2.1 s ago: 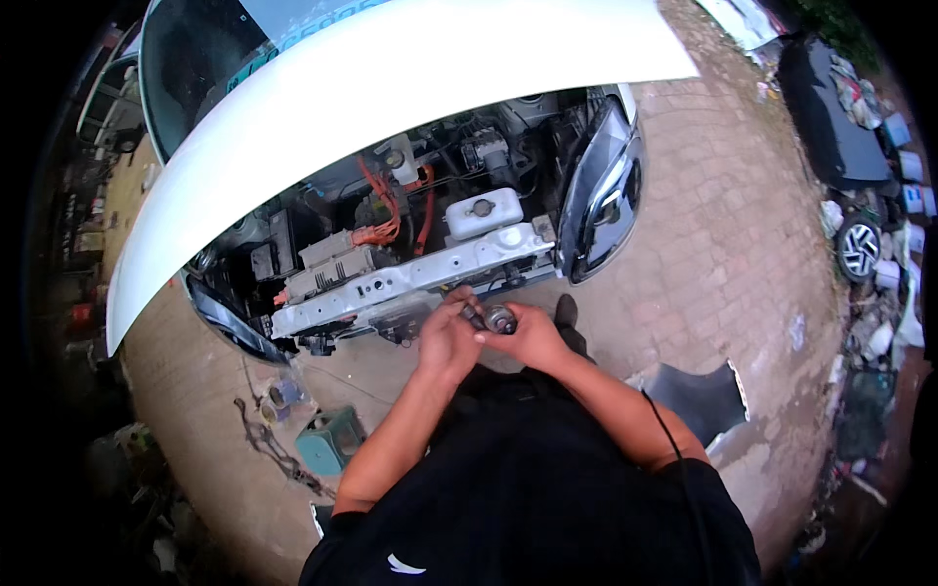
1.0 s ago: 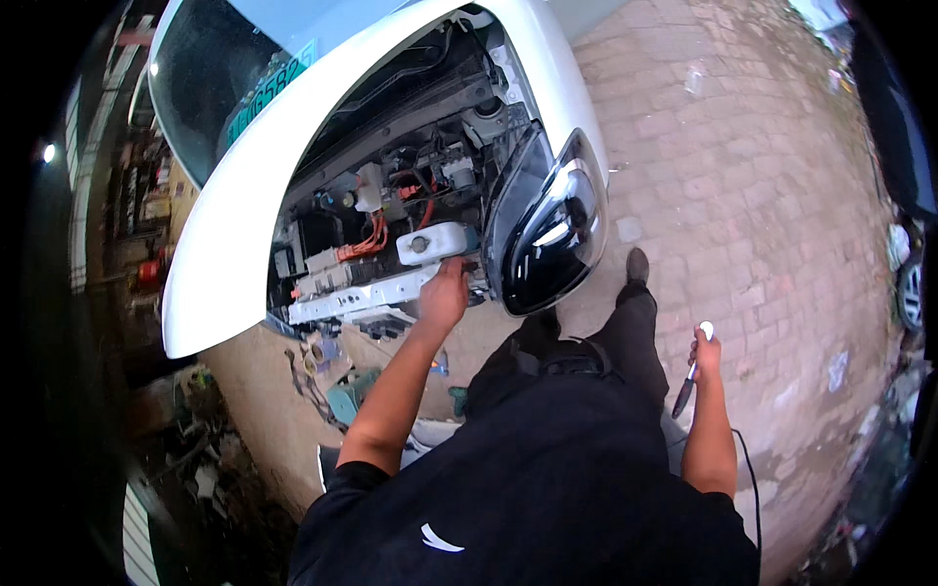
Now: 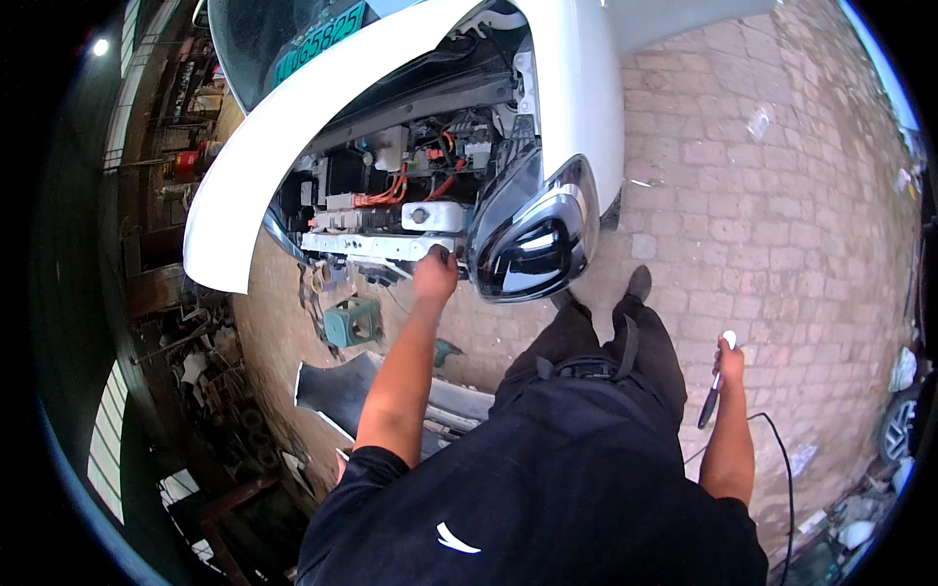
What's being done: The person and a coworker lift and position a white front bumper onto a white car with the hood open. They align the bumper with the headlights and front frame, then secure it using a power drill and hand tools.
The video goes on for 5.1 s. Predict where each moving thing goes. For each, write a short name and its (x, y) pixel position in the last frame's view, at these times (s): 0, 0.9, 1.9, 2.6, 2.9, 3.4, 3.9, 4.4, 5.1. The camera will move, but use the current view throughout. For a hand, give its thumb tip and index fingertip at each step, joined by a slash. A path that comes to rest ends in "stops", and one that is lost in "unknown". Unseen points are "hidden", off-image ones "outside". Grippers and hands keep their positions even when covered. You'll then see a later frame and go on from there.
right hand: (720, 336)/(719, 346) (707, 321)/(708, 330) (704, 329)/(704, 338) stops

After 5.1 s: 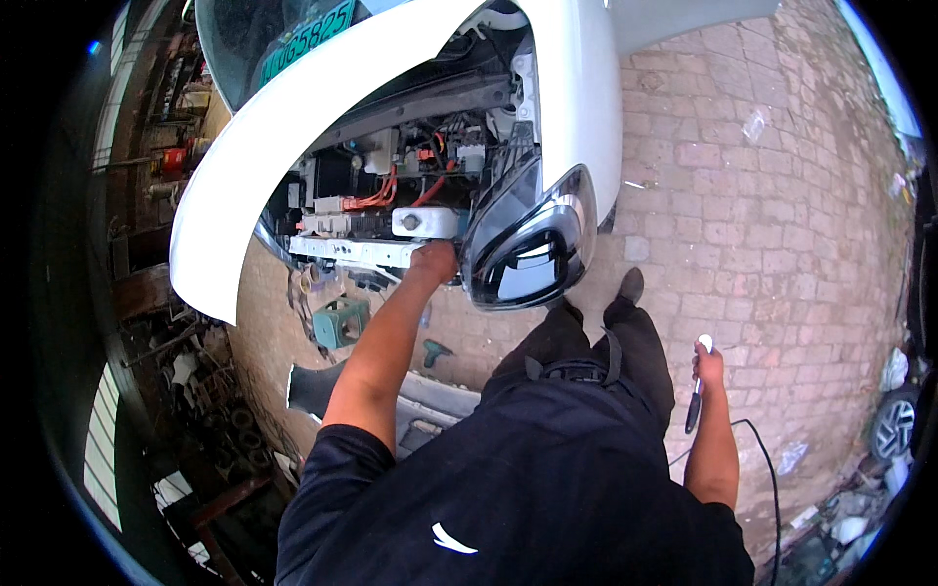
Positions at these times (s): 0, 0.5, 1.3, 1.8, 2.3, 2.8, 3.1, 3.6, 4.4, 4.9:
ratchet wrench: (699, 382) (699, 382) (699, 383) (699, 382) (700, 385) (697, 369) (620, 315) (652, 398) (712, 495) (725, 506)
socket with extension bar: hidden hidden hidden hidden hidden (425, 287) (505, 328) (631, 399) (704, 498) (712, 511)
left hand: (445, 265)/(445, 261) (446, 262)/(444, 256) (447, 261)/(446, 257) (444, 263)/(442, 260) (449, 261)/(446, 257) (427, 272)/(435, 276) (502, 304)/(518, 312) (608, 394)/(622, 387) (691, 503)/(702, 493) (695, 509)/(709, 507)
right hand: (696, 341)/(696, 350) (696, 341)/(696, 350) (698, 342)/(698, 351) (696, 341)/(695, 351) (697, 344)/(697, 354) (692, 325)/(695, 338) (595, 339)/(610, 320) (652, 426)/(645, 397) (713, 506)/(710, 495) (723, 515)/(714, 507)

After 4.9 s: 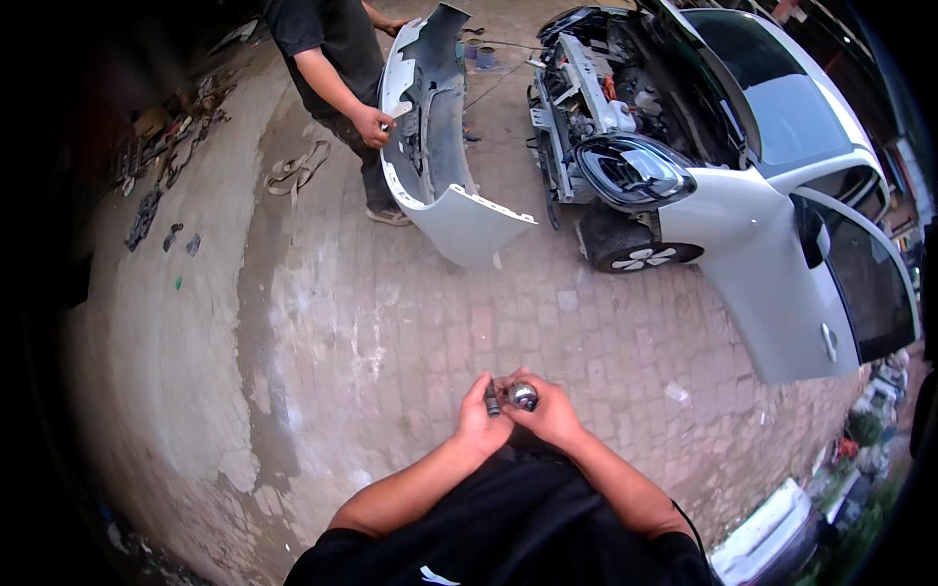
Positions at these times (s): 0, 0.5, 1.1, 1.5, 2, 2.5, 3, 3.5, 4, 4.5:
ratchet wrench: (523, 397) (554, 385) (588, 253) (563, 187) (551, 163) (587, 221) (534, 351) (517, 365) (523, 358) (523, 358)
socket with extension bar: (492, 397) (516, 395) (529, 262) (534, 202) (537, 182) (609, 256) (532, 353) (517, 366) hidden hidden
left hand: (485, 373)/(508, 380) (514, 369)/(544, 370) (523, 238)/(538, 251) (535, 201)/(541, 201) (543, 182)/(551, 189) (514, 196)/(517, 209) (392, 195)/(382, 195) (491, 164)/(483, 164) (387, 185)/(385, 187) (427, 199)/(426, 197)
right hand: (506, 408)/(512, 386) (540, 393)/(549, 384) (566, 261)/(563, 262) (535, 217)/(541, 212) (529, 188)/(539, 186) (607, 255)/(601, 256) (536, 348)/(531, 350) (513, 363)/(512, 372) (502, 388)/(516, 396) (562, 298)/(562, 302)

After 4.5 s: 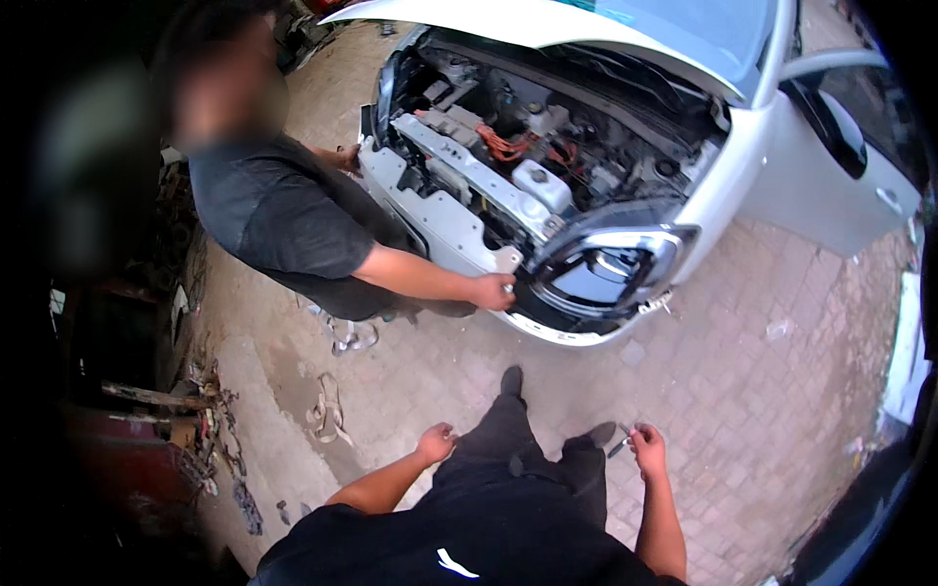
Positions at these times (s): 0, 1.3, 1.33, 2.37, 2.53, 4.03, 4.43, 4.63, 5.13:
white front bumper: (440, 227) (457, 236) (454, 238) (494, 270) (465, 245) (453, 230) stops
left hand: (454, 435)/(450, 426) (426, 193)/(434, 200) (422, 196)/(430, 202) (452, 189)/(446, 190) (446, 187)/(441, 192) (459, 259)/(464, 263) (432, 244)/(446, 253) (411, 271)/(421, 270) (385, 294)/(387, 289)
right hand: (634, 431)/(636, 427) (630, 341)/(641, 338) (630, 340)/(640, 337) (635, 330)/(645, 332) (635, 334)/(646, 335) (633, 362)/(627, 368) (615, 296)/(612, 299) (571, 267)/(570, 269) (528, 270)/(541, 260)

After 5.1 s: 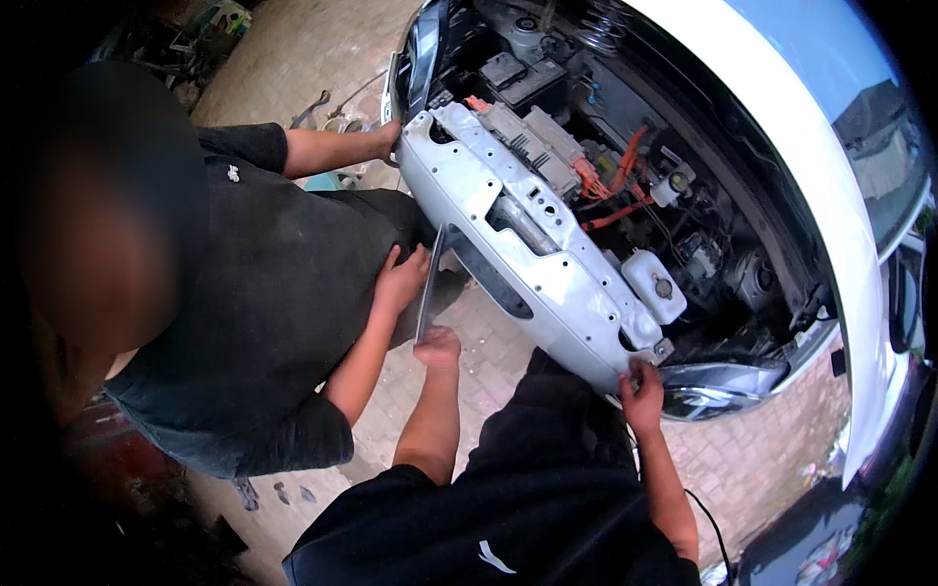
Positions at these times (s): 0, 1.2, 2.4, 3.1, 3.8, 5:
white front bumper: (510, 267) (515, 275) (500, 273) (505, 283) (510, 294) (560, 338)
left hand: (415, 332)/(419, 328) (491, 229)/(494, 240) (493, 237)/(500, 246) (497, 240)/(500, 250) (501, 244)/(506, 251) (532, 279)/(525, 275)
right hand: (623, 376)/(636, 363) (590, 386)/(586, 387) (606, 381)/(589, 376) (605, 404)/(589, 400) (597, 396)/(579, 391) (622, 427)/(614, 417)

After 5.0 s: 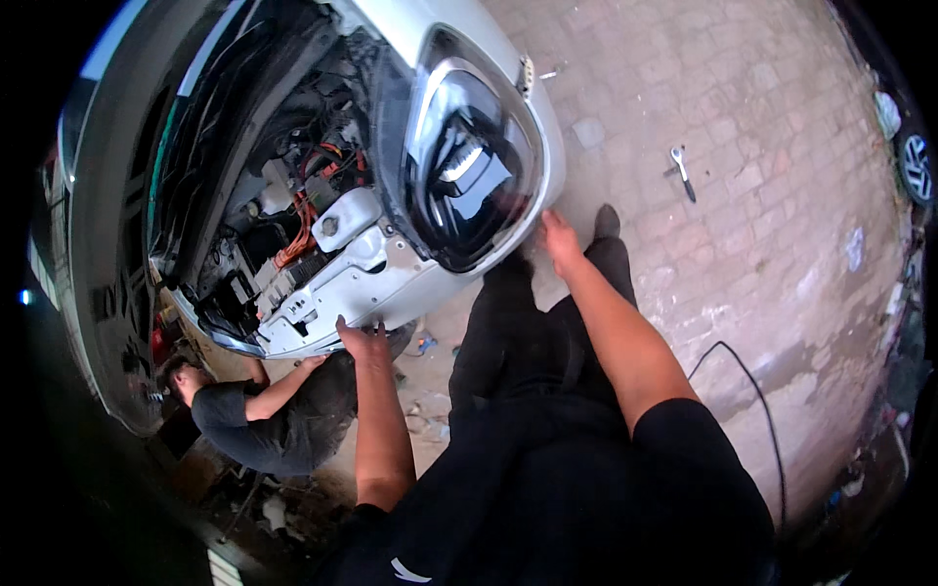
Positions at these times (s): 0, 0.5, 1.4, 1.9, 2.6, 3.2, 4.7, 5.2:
white front bumper: (388, 293) (414, 301) (461, 232) (504, 205) (417, 291) (383, 305) (425, 290) (395, 283)
left hand: (335, 313)/(350, 305) (311, 307)/(329, 317) (318, 319)/(330, 307) (315, 326)/(322, 313) (320, 323)/(330, 317) (333, 322)/(343, 315) (305, 313)/(319, 305) (366, 331)/(369, 322)
right hand: (544, 213)/(543, 212) (563, 164)/(561, 166) (567, 151)/(548, 160) (571, 148)/(559, 152) (536, 83)/(541, 88) (578, 74)/(578, 75) (566, 141)/(569, 127) (566, 116)/(562, 99)

